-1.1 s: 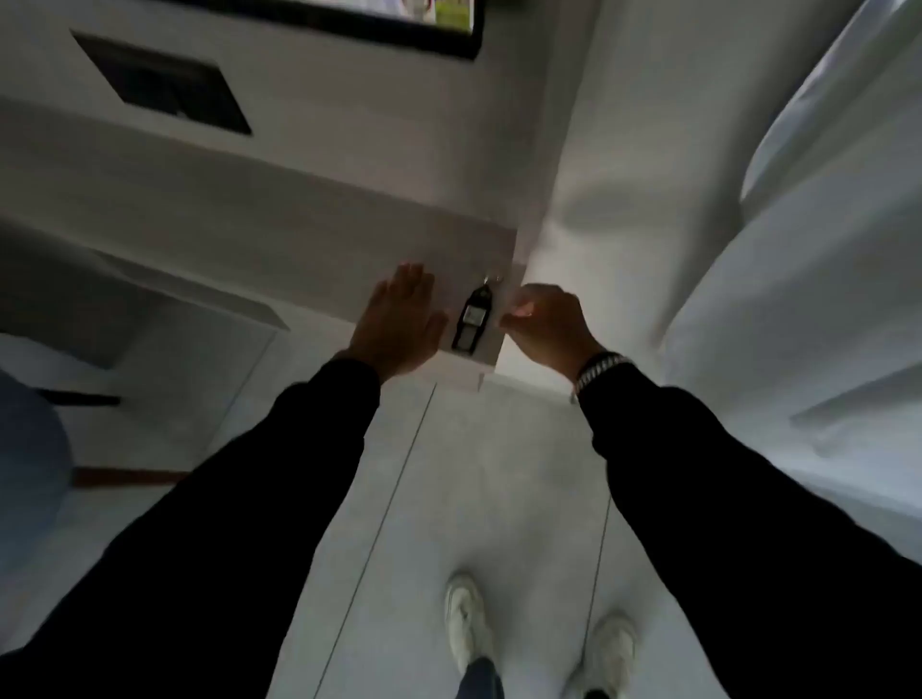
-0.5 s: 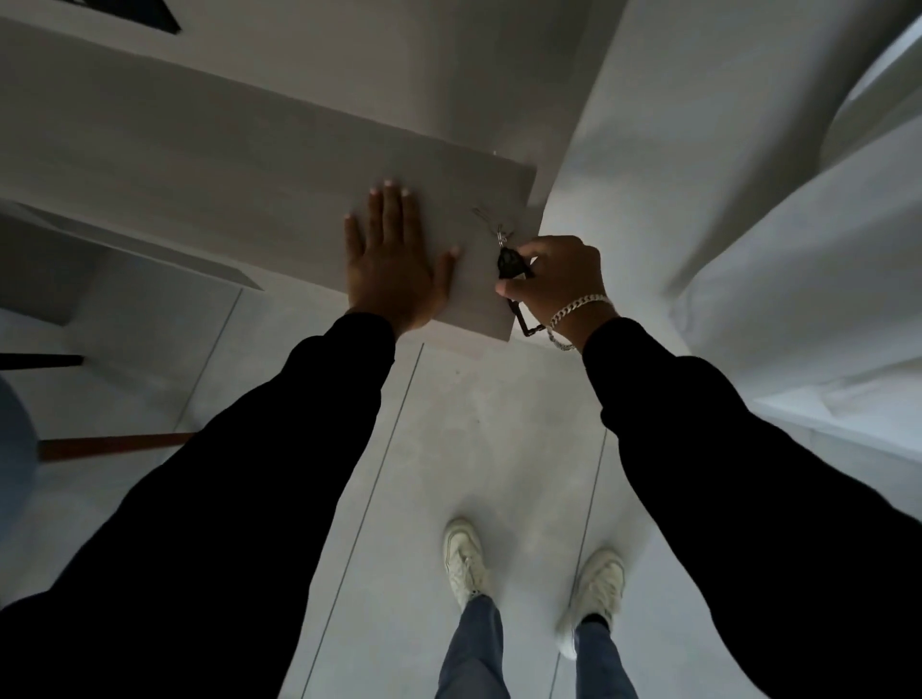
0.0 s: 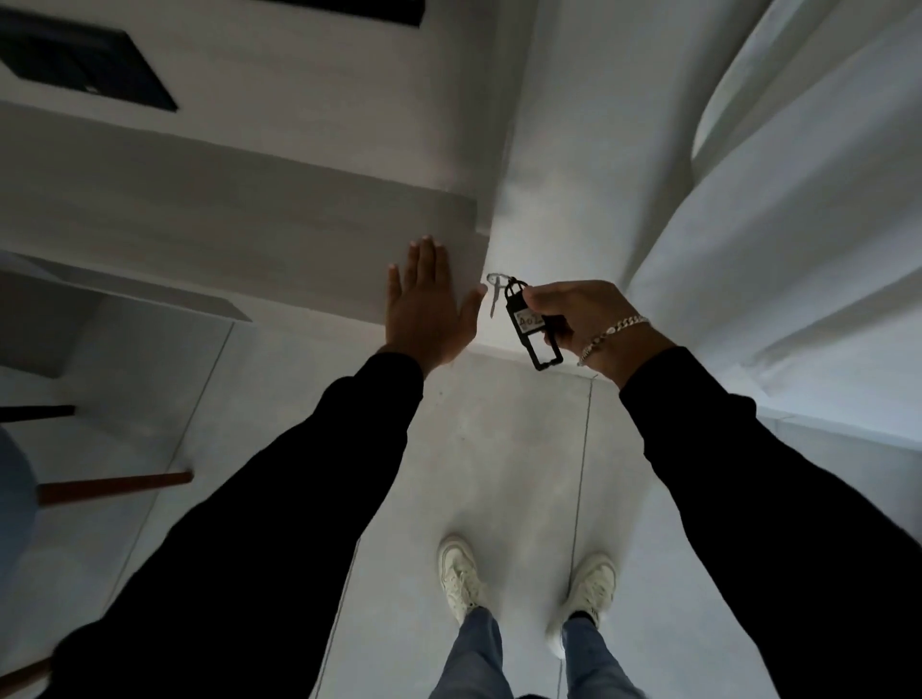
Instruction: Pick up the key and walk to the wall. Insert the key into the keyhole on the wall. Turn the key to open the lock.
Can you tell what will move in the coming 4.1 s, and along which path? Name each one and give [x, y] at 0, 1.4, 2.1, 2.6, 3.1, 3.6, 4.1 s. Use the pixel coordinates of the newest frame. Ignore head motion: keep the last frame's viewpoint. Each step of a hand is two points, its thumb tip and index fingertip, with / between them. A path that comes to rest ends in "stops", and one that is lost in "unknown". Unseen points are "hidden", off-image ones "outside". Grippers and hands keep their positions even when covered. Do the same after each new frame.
key with black numbered key tag: [529, 320] outside outside outside hidden hidden hidden
left hand: [475, 288]/[434, 243] outside outside unknown
right hand: [522, 300]/[526, 300] outside outside outside unknown

